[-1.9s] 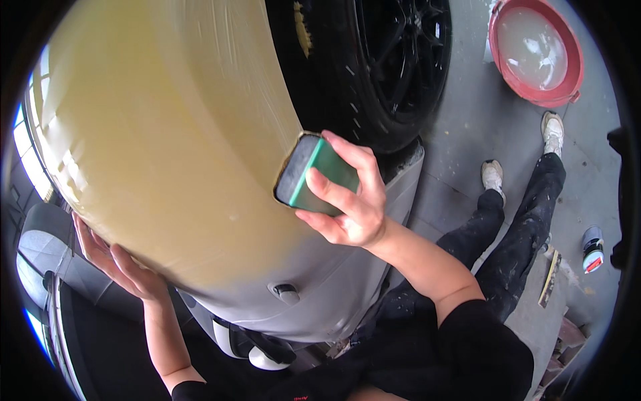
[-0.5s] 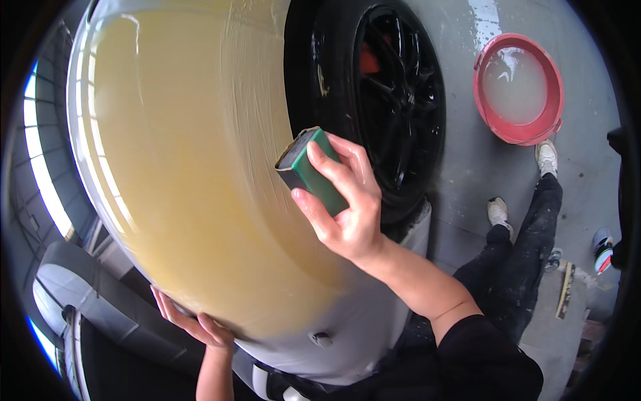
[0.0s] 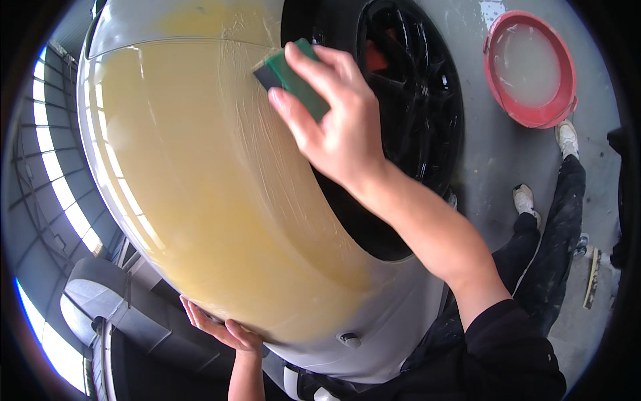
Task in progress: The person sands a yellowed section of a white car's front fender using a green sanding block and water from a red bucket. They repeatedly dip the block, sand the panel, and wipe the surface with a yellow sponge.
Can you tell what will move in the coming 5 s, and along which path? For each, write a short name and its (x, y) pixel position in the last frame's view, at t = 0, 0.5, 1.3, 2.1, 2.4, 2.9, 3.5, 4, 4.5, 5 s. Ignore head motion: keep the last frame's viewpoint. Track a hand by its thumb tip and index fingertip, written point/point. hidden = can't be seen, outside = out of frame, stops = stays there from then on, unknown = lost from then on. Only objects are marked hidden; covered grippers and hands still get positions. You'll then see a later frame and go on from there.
green sanding block with sandpaper: (292, 80) (314, 229) (267, 106) (349, 253) (365, 281) (350, 278) (328, 271) (267, 138) (287, 57) (410, 268)
left hand: (228, 323)/(186, 301) (227, 323)/(184, 300) (235, 312)/(190, 296) (221, 309)/(182, 291) (214, 308)/(180, 291) (208, 310)/(177, 287) (226, 310)/(183, 294) (237, 312)/(191, 295) (235, 311)/(190, 295) (260, 300)/(227, 278)
right hand: (281, 127)/(292, 82) (285, 205)/(289, 163) (250, 109)/(254, 61) (270, 212)/(253, 181) (357, 289)/(353, 279) (344, 261)/(340, 250) (311, 259)/(305, 237) (251, 151)/(248, 99) (226, 37)/outside (407, 278)/(403, 264)

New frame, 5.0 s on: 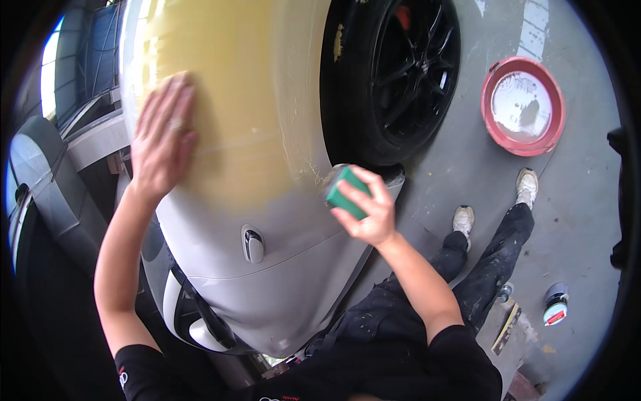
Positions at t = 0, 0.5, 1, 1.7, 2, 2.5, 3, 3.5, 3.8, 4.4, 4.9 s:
green sanding block with sandpaper: (347, 191) (458, 191) (488, 204) (502, 170) (506, 176) (514, 191) (492, 167) (497, 152) (510, 146) (432, 95) (289, 49)
left hand: (193, 127)/(184, 78) (334, 22)/outside (461, 96)/(456, 56) (501, 191)/(494, 161) (487, 184)/(473, 141) (447, 229)/(492, 210) (477, 178)/(479, 153) (467, 152)/(484, 134) (509, 148)/(486, 120) (437, 218)/(435, 186) (152, 140)/(142, 107)
right hand: (338, 204)/(343, 181) (453, 188)/(462, 169) (497, 187)/(484, 182) (515, 169)/(502, 157) (508, 170)/(511, 150) (531, 163)/(509, 159) (482, 179)/(508, 142) (492, 164)/(511, 130) (513, 152)/(506, 126) (521, 118)/(522, 111) (264, 52)/(283, 10)

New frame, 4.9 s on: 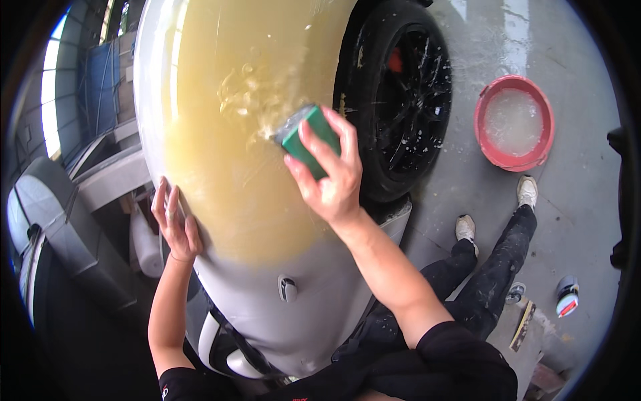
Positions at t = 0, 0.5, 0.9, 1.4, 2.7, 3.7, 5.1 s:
green sanding block with sandpaper: (309, 140) (329, 44) (341, 11) (327, 102) (334, 213) (337, 168) (332, 110)
left hand: (190, 213)/(175, 184) (188, 218)/(171, 188) (191, 220)/(173, 190) (190, 221)/(174, 192) (173, 199)/(161, 173) (172, 199)/(158, 173) (199, 221)/(172, 188)
right hand: (285, 141)/(298, 105) (311, 53)/(332, 26) (323, 36)/(344, 12) (312, 93)/(332, 63) (323, 213)/(326, 200) (329, 202)/(332, 189) (323, 104)/(336, 76)

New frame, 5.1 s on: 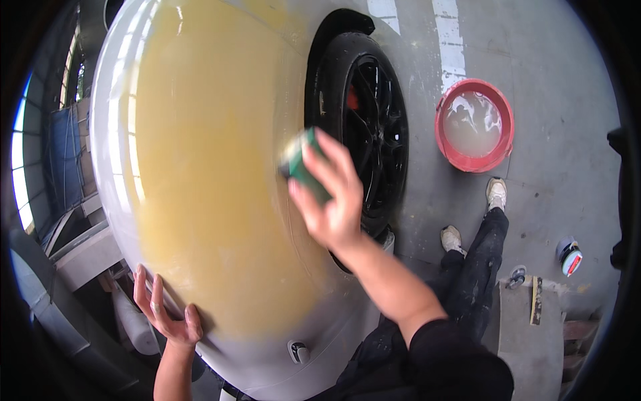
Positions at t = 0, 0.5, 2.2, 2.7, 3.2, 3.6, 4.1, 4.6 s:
green sanding block with sandpaper: (304, 165) (317, 85) (308, 39) (314, 67) (355, 209) (560, 184) (594, 225) (483, 42)
left hand: (190, 305)/(153, 274) (190, 306)/(155, 274) (210, 302)/(180, 273) (211, 300)/(182, 273) (226, 272)/(201, 238) (308, 129)/(288, 74) (390, 107)/(369, 82) (431, 31)/(462, 20)
right hand: (294, 161)/(303, 128) (305, 111)/(319, 84) (294, 85)/(318, 71) (296, 58)/(321, 45) (353, 217)/(367, 192) (557, 168)/(566, 164) (606, 203)/(607, 197) outside/(455, 18)

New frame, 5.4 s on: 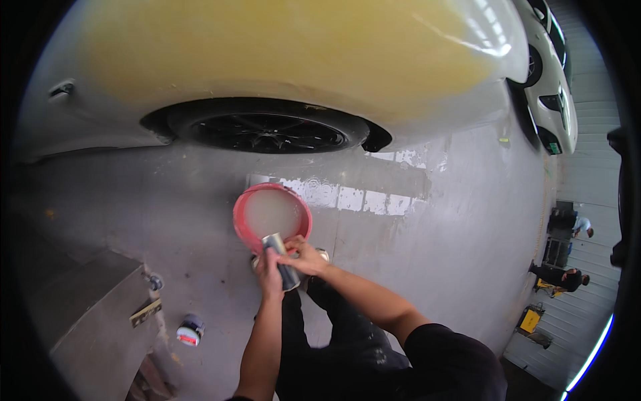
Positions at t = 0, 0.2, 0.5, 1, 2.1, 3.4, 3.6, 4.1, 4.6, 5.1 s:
green sanding block with sandpaper: (281, 262) (262, 259) (266, 267) (308, 251) (325, 116) (331, 116) (348, 125) (289, 116) (353, 122) (294, 96)
left hand: (263, 249)/(272, 245) (243, 254)/(255, 244) (244, 263)/(259, 251) (285, 249)/(301, 232) (337, 109)/(307, 114) (347, 105)/(320, 116) (351, 111)/(331, 121) (314, 105)/(282, 119) (361, 108)/(347, 120) (325, 85)/(284, 96)
right hand: (279, 249)/(280, 246) (268, 221)/(266, 227) (274, 214)/(270, 221) (248, 49)/(199, 34) (456, 107)/(472, 92) (480, 117)/(495, 106) (483, 119)/(497, 110) (487, 122)/(500, 112) (487, 120)/(500, 111) (485, 109)/(495, 100)

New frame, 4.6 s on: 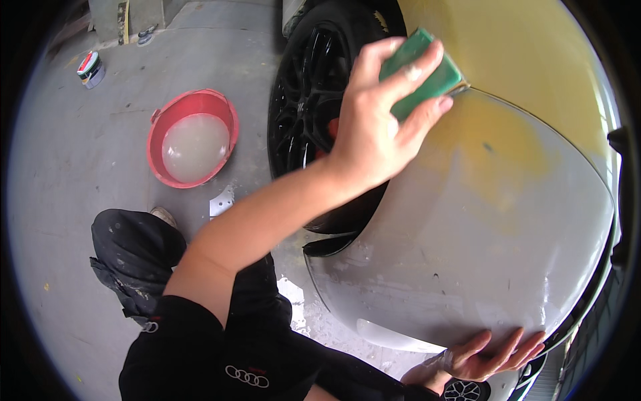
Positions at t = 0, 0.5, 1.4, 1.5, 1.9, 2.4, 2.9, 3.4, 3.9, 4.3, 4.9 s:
green sanding block with sandpaper: (421, 75) outside (422, 44) outside outside (407, 60) outside (415, 41) (454, 11) outside (424, 27)
left hand: (441, 82)/(435, 33) (447, 30)/outside (435, 41)/outside outside outside (422, 45)/(405, 10) (412, 7)/outside (434, 48)/(421, 4) (474, 49)/(468, 9) outside (440, 21)/outside
right hand: (494, 331)/(527, 322) (495, 324)/(523, 315) (490, 319)/(521, 307) (483, 326)/(516, 315) (484, 332)/(516, 318) (494, 315)/(516, 303) (494, 329)/(521, 311) (500, 335)/(526, 320) (499, 339)/(526, 323) (500, 342)/(527, 327) (489, 356)/(514, 350)

